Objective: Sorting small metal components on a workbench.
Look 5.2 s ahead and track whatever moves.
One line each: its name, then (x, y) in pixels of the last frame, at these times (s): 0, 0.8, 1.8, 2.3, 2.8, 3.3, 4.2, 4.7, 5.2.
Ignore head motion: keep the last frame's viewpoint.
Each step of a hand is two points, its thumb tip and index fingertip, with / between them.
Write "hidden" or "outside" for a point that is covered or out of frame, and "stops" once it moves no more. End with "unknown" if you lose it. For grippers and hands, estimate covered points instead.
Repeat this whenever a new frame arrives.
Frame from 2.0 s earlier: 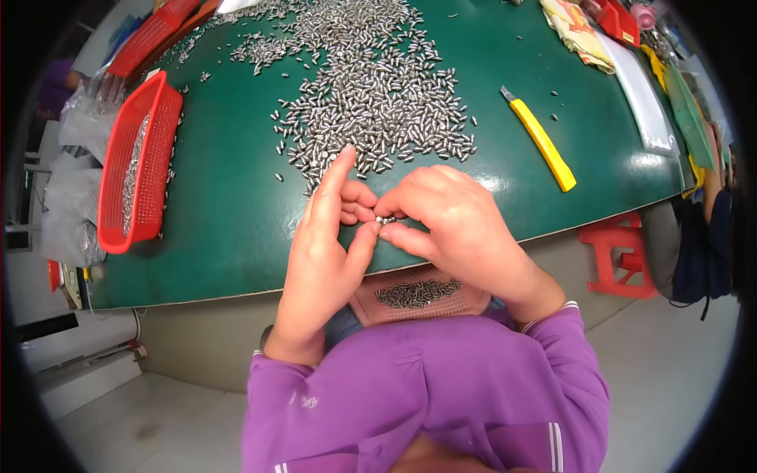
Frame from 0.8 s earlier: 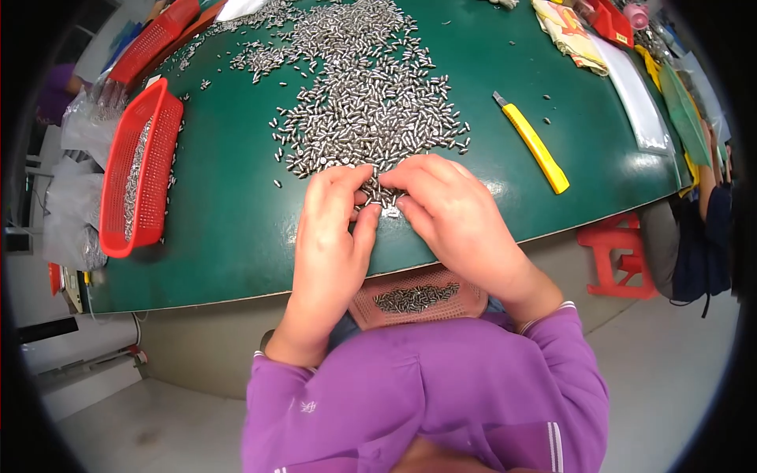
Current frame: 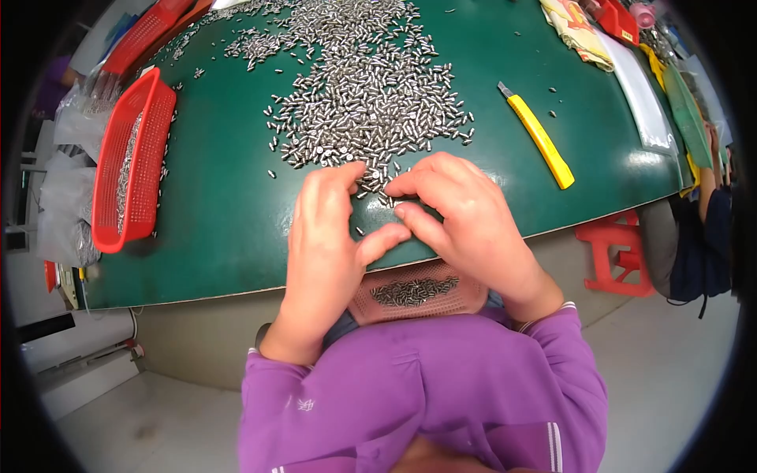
small bunch of metal pellets: (378, 195) (377, 206) (385, 207) (385, 209) (389, 210) (390, 214) (387, 214) (388, 223) (387, 222)
left hand: (390, 227)/(363, 166) (378, 217)/(370, 163) (377, 223)/(369, 152) (381, 219)/(376, 158) (380, 220)/(387, 160) (383, 223)/(387, 162) (377, 229)/(369, 155) (375, 231)/(371, 160) (348, 227)/(338, 148)
right hand: (404, 210)/(401, 190) (404, 211)/(392, 195) (408, 214)/(397, 186) (403, 222)/(394, 190) (402, 216)/(395, 189) (404, 219)/(392, 195) (406, 217)/(393, 171) (399, 224)/(380, 179) (390, 237)/(380, 197)

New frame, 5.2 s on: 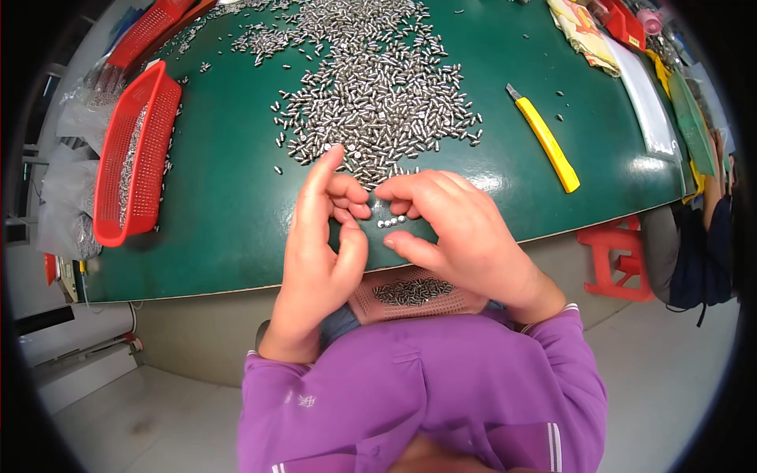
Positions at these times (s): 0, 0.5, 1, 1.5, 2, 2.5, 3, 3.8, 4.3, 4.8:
small bunch of metal pellets: hidden hidden (398, 193) (398, 195) (406, 199) (390, 203) (395, 203) stops
left hand: (352, 225)/(344, 146) (355, 217)/(346, 145) (384, 205)/(381, 135) (384, 204)/(389, 137) (388, 209)/(403, 151) (384, 212)/(386, 145) (378, 208)/(384, 151) (389, 225)/(395, 150) (387, 218)/(391, 154) (385, 216)/(390, 155)
right hand: (394, 236)/(386, 195) (408, 277)/(399, 258) (417, 199)/(415, 185) (417, 200)/(416, 181) (424, 200)/(428, 188) (411, 211)/(403, 190) (417, 215)/(416, 202) (415, 220)/(412, 202) (417, 215)/(421, 200) (415, 210)/(417, 196)

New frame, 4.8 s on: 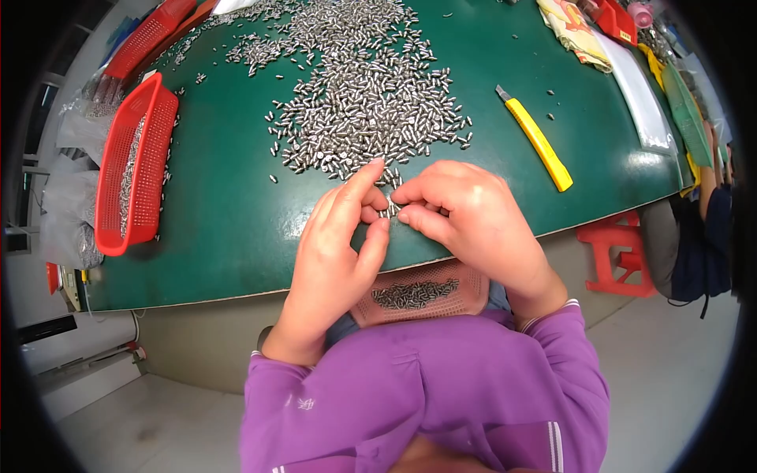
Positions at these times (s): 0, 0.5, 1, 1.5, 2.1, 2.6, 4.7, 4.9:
left hand: (378, 221)/(380, 161) (379, 224)/(384, 168) (379, 230)/(382, 165) (376, 231)/(382, 162) (344, 221)/(340, 149) (357, 213)/(365, 144) (377, 226)/(371, 153) (376, 225)/(377, 159)
right hand: (408, 214)/(409, 200) (405, 218)/(411, 208) (403, 224)/(409, 211) (398, 229)/(409, 212) (398, 230)/(401, 206) (416, 240)/(412, 220) (411, 215)/(410, 205) (404, 217)/(402, 204)

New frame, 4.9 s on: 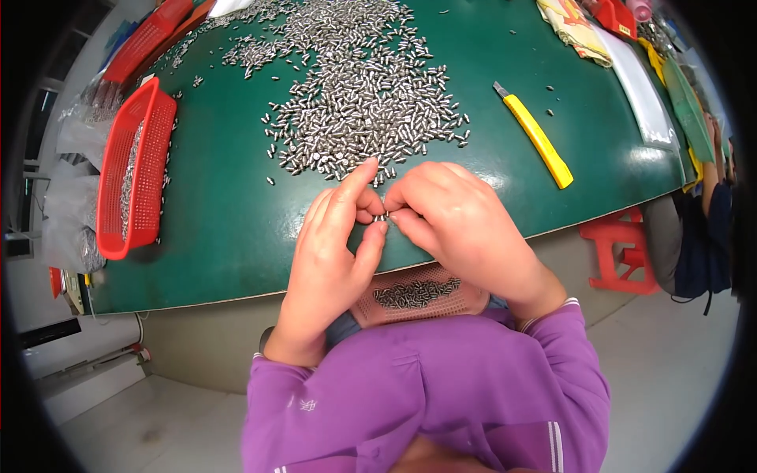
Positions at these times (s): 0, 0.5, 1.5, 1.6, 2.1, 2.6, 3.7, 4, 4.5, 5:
left hand: (374, 226)/(373, 160) (375, 223)/(366, 155) (376, 227)/(371, 165) (375, 228)/(371, 164) (359, 229)/(357, 150) (343, 220)/(328, 147) (372, 217)/(372, 156) (376, 217)/(376, 161) (369, 220)/(373, 169) (368, 220)/(370, 163)
right hand: (402, 217)/(400, 205) (402, 219)/(401, 204) (404, 221)/(407, 208) (405, 219)/(406, 206) (407, 222)/(400, 205) (397, 246)/(393, 230) (400, 212)/(398, 198) (398, 212)/(399, 203) (403, 213)/(399, 204) (405, 221)/(402, 207)

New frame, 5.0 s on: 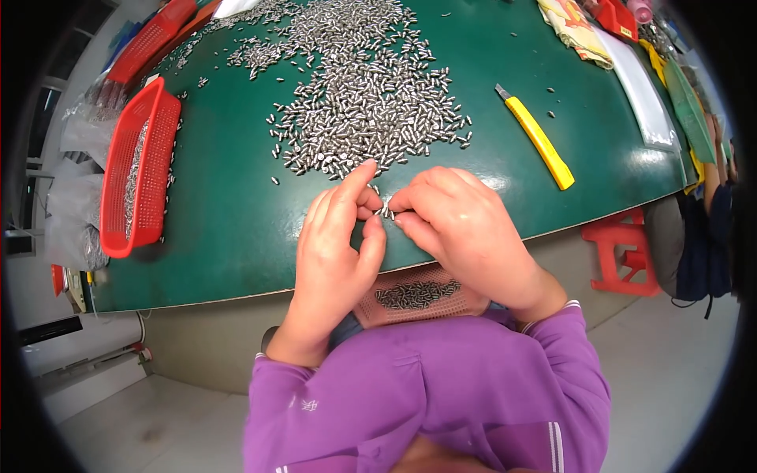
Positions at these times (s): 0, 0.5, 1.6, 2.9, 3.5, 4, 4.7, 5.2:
yellow utility knife: (537, 136) (537, 136) (537, 136) (537, 136) (537, 136) (537, 136) (538, 132) (397, 267)
left hand: (371, 220)/(373, 163) (381, 224)/(378, 160) (381, 229)/(379, 160) (376, 235)/(378, 165) (355, 229)/(349, 152) (376, 234)/(383, 165) (309, 244)/(283, 180) (318, 247)/(284, 183)
right hand: (407, 221)/(404, 207) (408, 220)/(410, 206) (407, 227)/(416, 213) (407, 228)/(410, 216) (394, 240)/(393, 211) (401, 233)/(392, 212) (543, 150)/(554, 126) (417, 305)/(387, 247)

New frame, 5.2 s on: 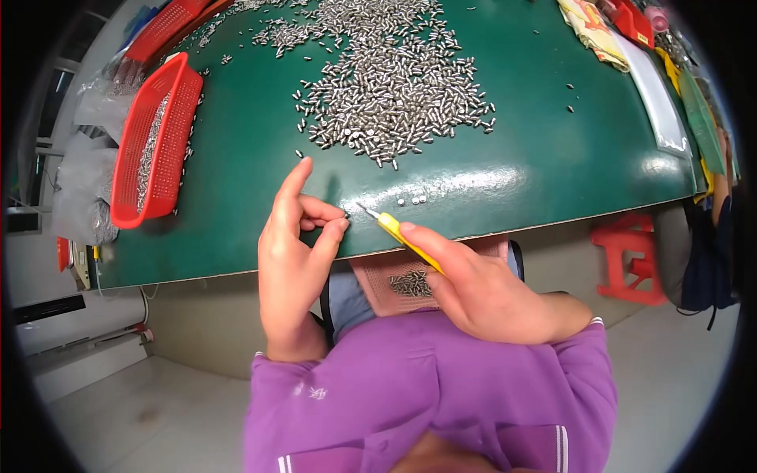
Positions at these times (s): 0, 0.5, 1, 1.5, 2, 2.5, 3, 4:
yellow utility knife: (416, 245) (401, 246) (401, 244) (562, 128) (558, 123) (563, 130) stops
single metal pellet: (347, 215) (348, 214) (350, 216) (336, 208) (368, 201) hidden hidden hidden
left hand: (337, 223)/(308, 157) (338, 220)/(308, 159) (341, 219)/(318, 169) (333, 211)/(322, 173) (359, 205)/(365, 183) (392, 218)/(391, 147) (385, 185)/(358, 111) (391, 195)/(384, 122)
right hand: (433, 286)/(409, 223) (426, 283)/(389, 228) (432, 277)/(386, 227) (557, 170)/(555, 115) (554, 148)/(554, 110) (417, 217)/(402, 173) (430, 170)/(425, 144) (427, 189)/(426, 177)

